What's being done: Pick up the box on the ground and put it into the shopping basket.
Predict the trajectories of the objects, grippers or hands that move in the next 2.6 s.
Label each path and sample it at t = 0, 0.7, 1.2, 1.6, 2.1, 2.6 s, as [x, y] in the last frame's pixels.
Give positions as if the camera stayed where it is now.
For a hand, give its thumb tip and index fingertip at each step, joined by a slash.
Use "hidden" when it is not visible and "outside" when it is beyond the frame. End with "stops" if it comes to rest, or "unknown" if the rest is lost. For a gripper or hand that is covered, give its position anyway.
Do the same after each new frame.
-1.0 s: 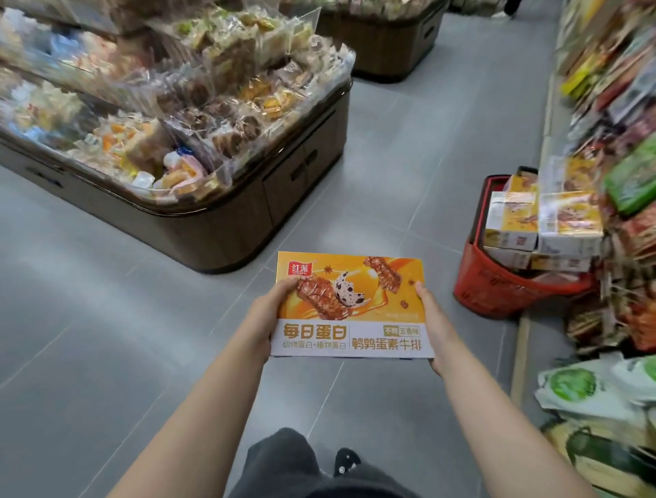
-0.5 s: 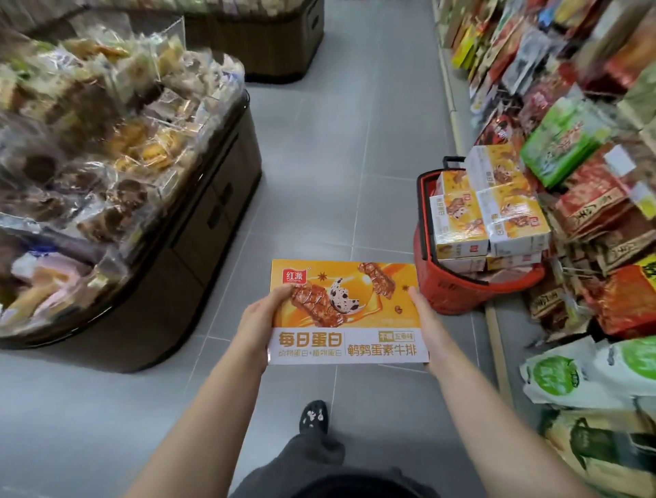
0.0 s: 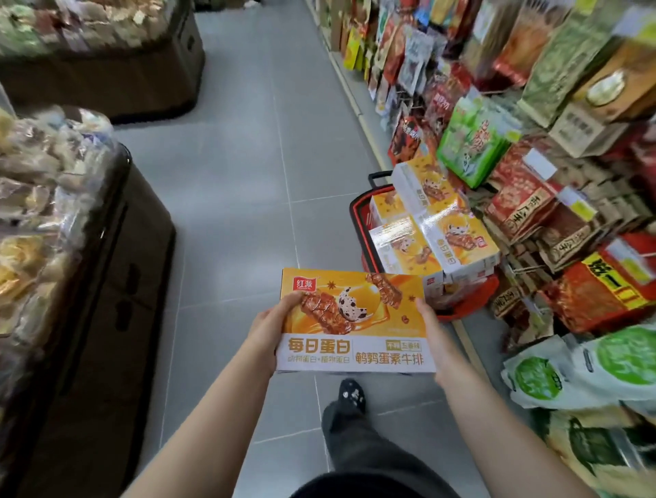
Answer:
orange and white snack box: [355, 320] [362, 204] [385, 160] [420, 150] [434, 159] [434, 153]
left hand: [306, 297]/[306, 314] [336, 171]/[331, 199] [373, 133]/[366, 145] [416, 121]/[407, 125] [429, 140]/[431, 144] [432, 129]/[437, 132]
right hand: [413, 297]/[403, 311] [406, 184]/[412, 212] [422, 161]/[408, 184] [444, 169]/[438, 182] [443, 166]/[440, 178] [438, 158]/[443, 168]

